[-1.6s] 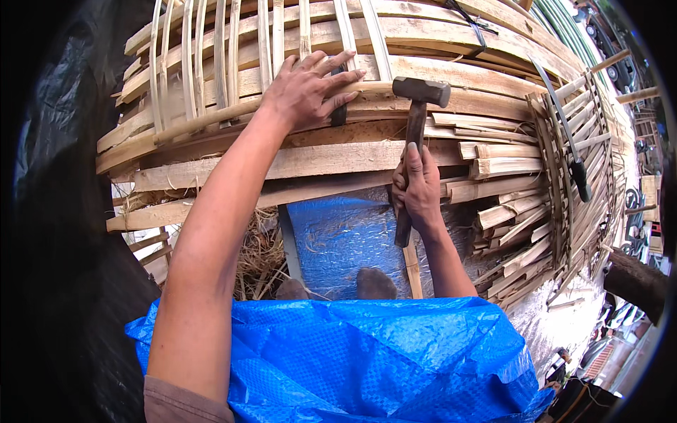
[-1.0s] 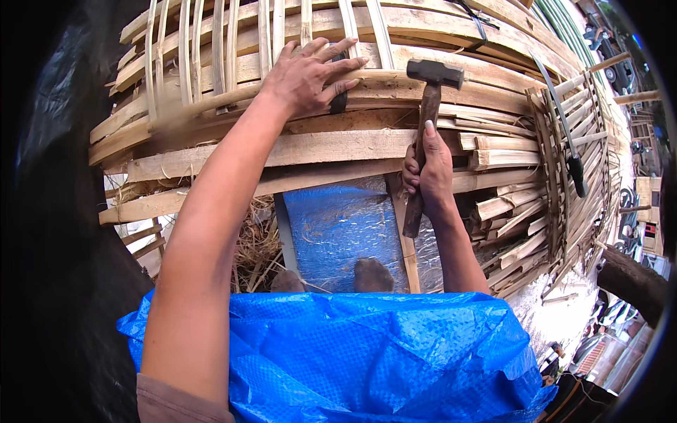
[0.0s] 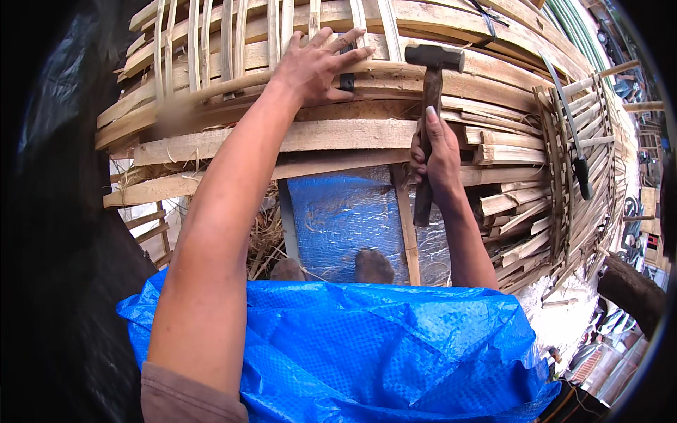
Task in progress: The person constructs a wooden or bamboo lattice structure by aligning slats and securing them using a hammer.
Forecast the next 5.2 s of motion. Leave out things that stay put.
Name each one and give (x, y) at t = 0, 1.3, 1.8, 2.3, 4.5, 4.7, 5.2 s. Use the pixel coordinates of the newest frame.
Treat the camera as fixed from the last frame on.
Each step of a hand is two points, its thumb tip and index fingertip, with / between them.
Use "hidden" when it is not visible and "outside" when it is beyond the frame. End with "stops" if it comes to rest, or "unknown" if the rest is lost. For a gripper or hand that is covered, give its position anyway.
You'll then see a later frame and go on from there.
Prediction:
hammer with wooden handle: (431, 103) (453, 68) (440, 82) (450, 89) (404, 129) (455, 119) (402, 118)
bamboo lattice panel: (267, 34) (264, 49) (262, 50) (262, 54) (260, 56) (246, 60) (235, 67)
left hand: (346, 93)/(371, 49) (364, 74)/(361, 50) (362, 74)/(364, 52) (361, 71)/(363, 50) (355, 93)/(364, 45) stops
right hand: (432, 108)/(423, 132) (455, 83)/(462, 100) (439, 99)/(446, 114) (452, 90)/(452, 111) (391, 139)/(393, 142) (441, 133)/(427, 144) (398, 127)/(401, 139)

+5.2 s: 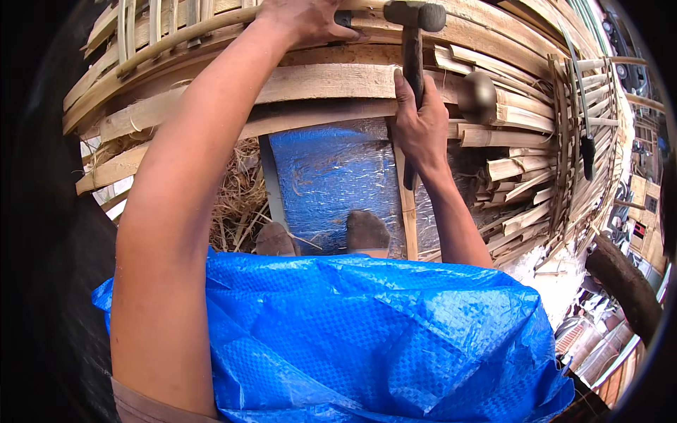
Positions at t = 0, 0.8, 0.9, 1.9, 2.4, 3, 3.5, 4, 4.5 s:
hammer with wooden handle: (413, 66) (432, 52) (455, 43) (407, 171) (513, 58) (470, 21) (442, 43) (408, 48) (436, 30)
bamboo lattice panel: (212, 11) (186, 25) (185, 29) outside outside outside outside outside outside
left hand: (354, 36)/outside (349, 36)/outside (349, 36)/outside (334, 17)/outside (342, 0)/outside outside outside outside outside
right hand: (408, 75)/(408, 89) (418, 66)/(420, 87) (440, 62)/(434, 83) (396, 188)/(398, 192) (495, 87)/(483, 97) (455, 30)/(456, 49) (440, 55)/(439, 73) (412, 63)/(416, 81) (419, 49)/(433, 61)

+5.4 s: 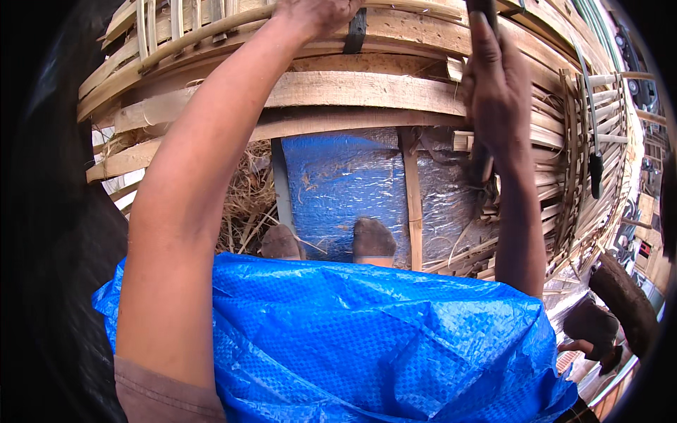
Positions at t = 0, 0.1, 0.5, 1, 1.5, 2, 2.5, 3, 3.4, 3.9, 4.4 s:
hammer with wooden handle: (482, 21) (431, 48) (400, 135) (407, 179) (388, 202) (379, 213) (371, 209) (371, 208) (369, 207) (366, 206) (363, 204)
bamboo lattice panel: (227, 11) (235, 7) outside outside outside outside outside stops
left hand: outside outside (374, 9)/outside (377, 7)/outside (300, 28)/outside (290, 28)/outside (424, 245)/(483, 247) outside (414, 329)/(413, 317) (308, 259)/(319, 234) (306, 252)/(318, 229)
right hand: (466, 30)/(461, 61) (432, 59)/(442, 81) (396, 154)/(410, 163) (393, 201)/(402, 203) (381, 225)/(393, 226) (374, 228)/(384, 223) (371, 225)/(380, 220) stops

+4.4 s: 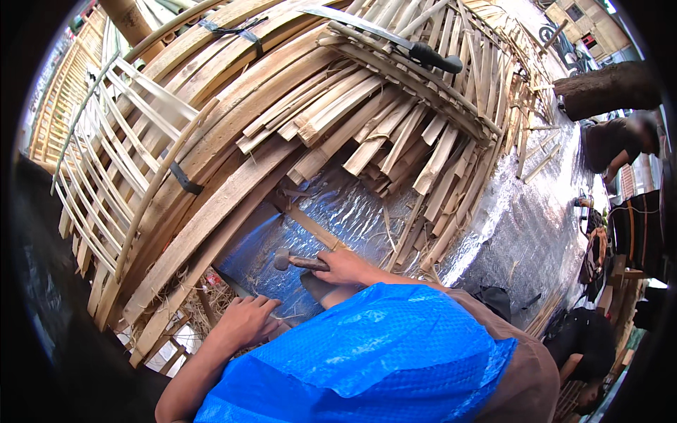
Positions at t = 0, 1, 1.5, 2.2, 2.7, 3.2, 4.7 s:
hammer with wooden handle: (304, 263) (316, 280) stops
thin bamboo sliver: hidden hidden hidden hidden (360, 232) (330, 222) (330, 222)
left hand: (278, 323)/(277, 303) (271, 326)/(266, 308) (272, 327)/(268, 309) (278, 325)/(272, 307) (284, 323)/(279, 304) (272, 323)/(268, 304) (266, 299)/(261, 284)
right hand: (316, 273)/(323, 263) (486, 217)/(488, 217) (483, 216)/(486, 216) (356, 240)/(365, 230) (352, 236)/(357, 220) (451, 195)/(452, 189) (518, 174)/(519, 177)

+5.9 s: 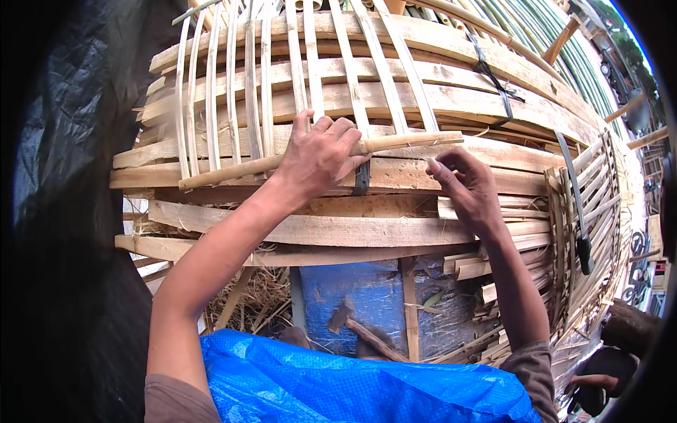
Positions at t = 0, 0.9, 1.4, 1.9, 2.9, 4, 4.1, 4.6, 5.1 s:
hammer with wooden handle: (363, 333) (363, 333) (354, 322) stops
bamboo lattice panel: (291, 76) (276, 66) stops
left hand: (360, 160)/(352, 139) (325, 173)/(321, 133) (313, 179)/(318, 143) (312, 197)/(323, 144) (323, 168)/(326, 127) (331, 170)/(352, 152) (331, 170)/(353, 151) (338, 174)/(351, 151) (337, 175)/(351, 150)
right hand: (432, 165)/(433, 168) (414, 271)/(410, 274) (351, 326)/(356, 325) (351, 326)/(357, 325) (351, 324)/(357, 325) stops

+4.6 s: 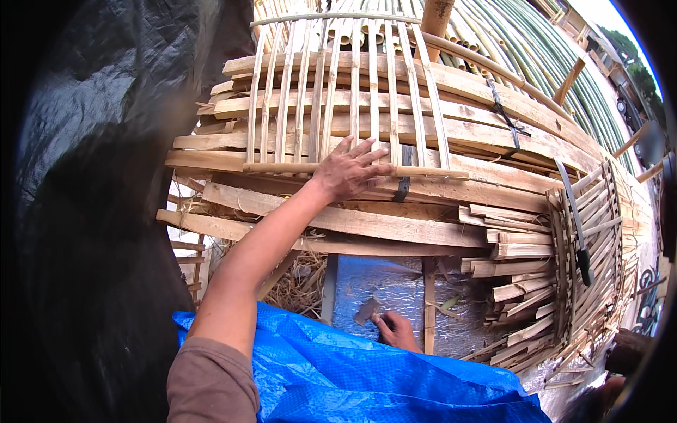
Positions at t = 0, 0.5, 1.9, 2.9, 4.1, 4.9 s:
bamboo lattice panel: (341, 90) (344, 89) (354, 95) (357, 96) (361, 101) (353, 98)
left hand: (381, 183)/(393, 166) (380, 184)/(393, 166) (385, 179)/(388, 170) (442, 174)/(453, 142) (445, 161)/(447, 155) (441, 142)/(440, 129)
right hand: (374, 318)/(381, 324) (374, 318)/(381, 324) (450, 168)/(452, 171) (448, 172)/(448, 168) (459, 182)/(457, 173) (458, 152)/(454, 142)

